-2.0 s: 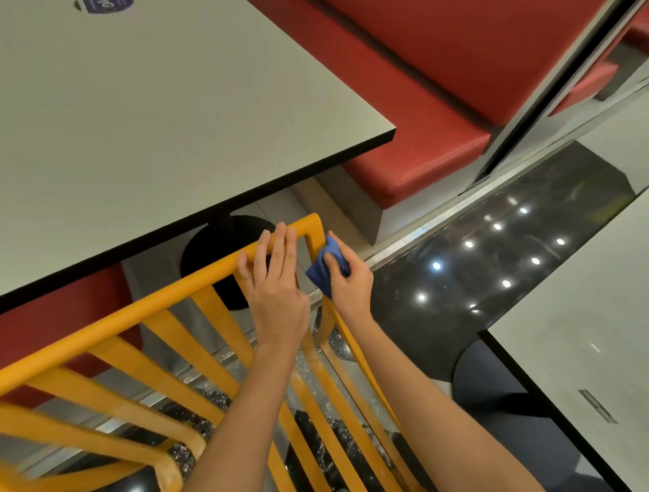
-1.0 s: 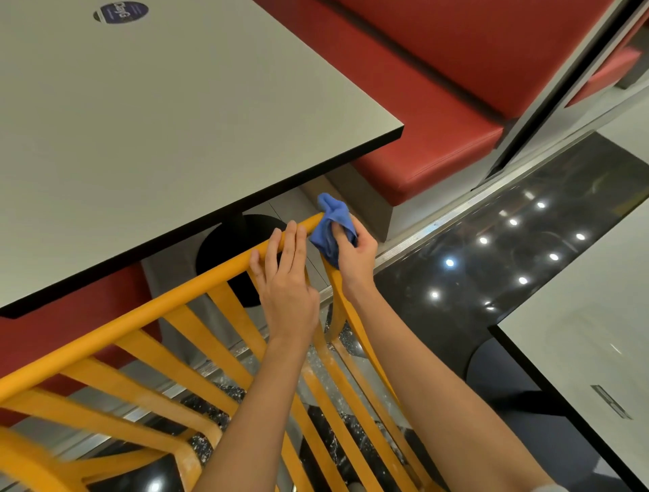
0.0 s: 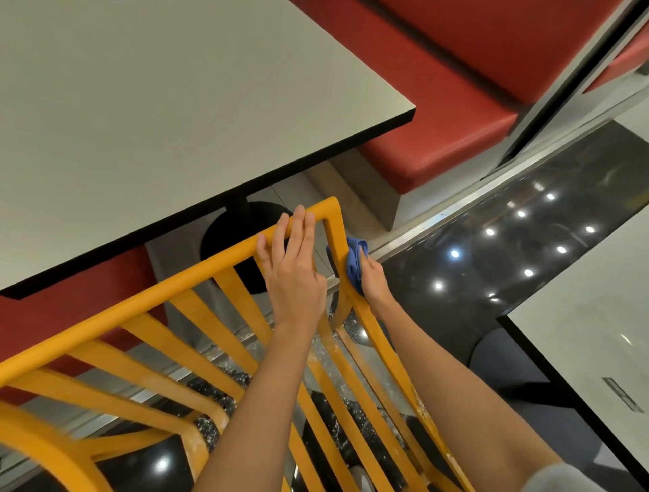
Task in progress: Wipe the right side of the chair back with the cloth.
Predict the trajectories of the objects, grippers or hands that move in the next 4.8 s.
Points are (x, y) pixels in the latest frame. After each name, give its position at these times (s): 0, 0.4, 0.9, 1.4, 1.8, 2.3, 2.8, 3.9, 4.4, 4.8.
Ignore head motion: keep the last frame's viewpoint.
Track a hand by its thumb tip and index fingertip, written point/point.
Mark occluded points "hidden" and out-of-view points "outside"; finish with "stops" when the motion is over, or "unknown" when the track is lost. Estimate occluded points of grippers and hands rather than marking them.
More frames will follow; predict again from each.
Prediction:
blue cloth: (355, 261) (369, 315) (388, 348) (388, 356) (383, 357) (391, 369) (423, 399) (433, 420) (430, 414) (445, 434)
left hand: (302, 265)/(304, 210) (301, 266)/(302, 210) (304, 267)/(303, 211) (299, 262)/(303, 210) (299, 264)/(305, 211) (302, 263)/(306, 210) (405, 400)/(403, 371) (395, 404)/(406, 371) (395, 410)/(403, 368) (392, 413)/(398, 372)
right hand: (361, 250)/(346, 263) (368, 318)/(370, 306) (387, 349)/(389, 336) (384, 371)/(397, 340) (380, 376)/(388, 351) (388, 391)/(397, 364) (425, 396)/(425, 387) (433, 406)/(437, 406) (417, 396)/(429, 399) (430, 420)/(435, 407)

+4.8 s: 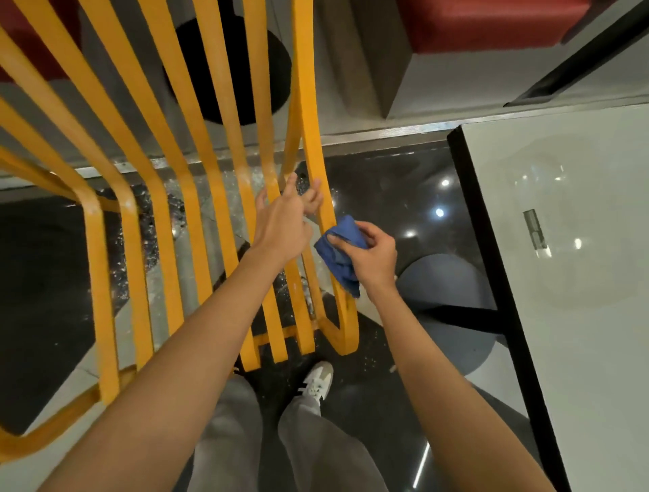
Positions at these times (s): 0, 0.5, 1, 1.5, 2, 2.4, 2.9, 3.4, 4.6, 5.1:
blue cloth: (341, 253) (340, 238) (346, 256) (343, 243) (340, 243) (344, 260) (340, 275) (335, 242) (351, 272) (344, 273)
left hand: (298, 220)/(320, 187) (300, 221)/(322, 185) (321, 217)/(298, 195) (325, 213)/(315, 196) (316, 214)/(311, 198) (355, 250)/(348, 243) (334, 267)/(307, 240) (336, 229)/(320, 225) (356, 266)/(327, 235) (360, 284)/(335, 240)
right hand: (331, 233)/(343, 228) (335, 219)/(341, 226) (341, 245)/(342, 239) (335, 225)/(342, 225) (334, 226)/(344, 223) (331, 290)/(366, 244) (343, 320)/(355, 298) (340, 321)/(351, 302) (343, 325)/(345, 314) (347, 323)/(348, 310)

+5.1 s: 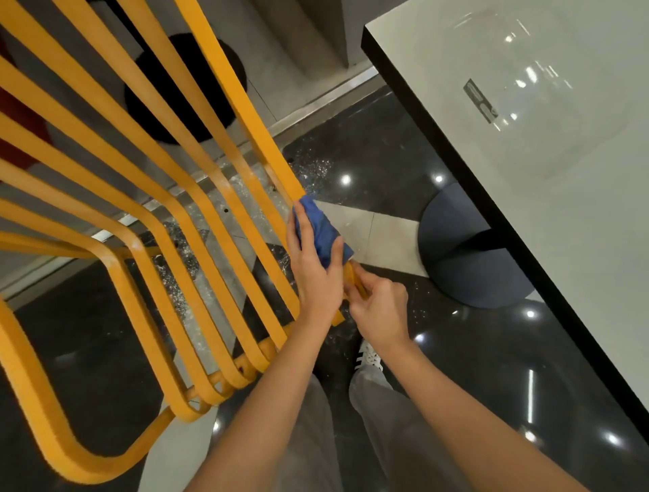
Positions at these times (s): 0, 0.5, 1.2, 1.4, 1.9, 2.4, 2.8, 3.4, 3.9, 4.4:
blue cloth: (321, 231) (318, 231) (298, 206) (330, 253) (316, 231) (268, 151) (324, 244) (298, 219) (295, 204) (264, 163)
left hand: (342, 236)/(299, 203) (337, 230)/(288, 206) (313, 195)/(282, 199) (350, 245)/(308, 230) (336, 224)/(306, 219) (283, 142)/(249, 145) (345, 234)/(303, 220) (300, 207)/(301, 209) (306, 184)/(281, 186) (276, 143)/(257, 156)
right hand: (343, 278)/(343, 266) (342, 295)/(348, 268) (343, 296)/(354, 268) (349, 294)/(347, 282) (345, 293)/(350, 267) (344, 295)/(351, 266) (344, 292)/(351, 265) (344, 292)/(351, 268) (345, 295)/(352, 268) (296, 220)/(290, 183)

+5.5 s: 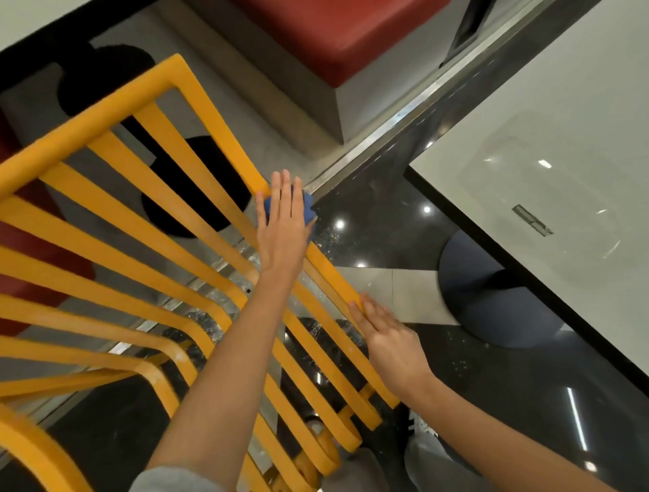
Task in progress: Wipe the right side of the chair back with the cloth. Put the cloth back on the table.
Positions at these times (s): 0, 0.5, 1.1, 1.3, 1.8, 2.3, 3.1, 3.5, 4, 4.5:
blue cloth: (296, 208) (323, 247) (345, 283) (308, 235) (322, 257) (400, 341) (408, 404) (438, 456) (561, 313) (646, 127)
left hand: (309, 215)/(286, 180) (337, 251)/(325, 223) (358, 280)/(354, 254) (320, 236)/(312, 212) (336, 254)/(323, 224) (408, 337)/(395, 297) (391, 383)/(386, 386) (397, 432)/(391, 397) (500, 267)/(482, 231) (573, 77)/(564, 44)
right hand: (378, 361)/(358, 309) (360, 355)/(355, 303) (378, 365)/(362, 310) (374, 358)/(357, 310) (375, 360)/(358, 311) (414, 384)/(416, 362) (437, 397)/(421, 337) (455, 409)/(423, 414) (645, 333)/(609, 310) outside

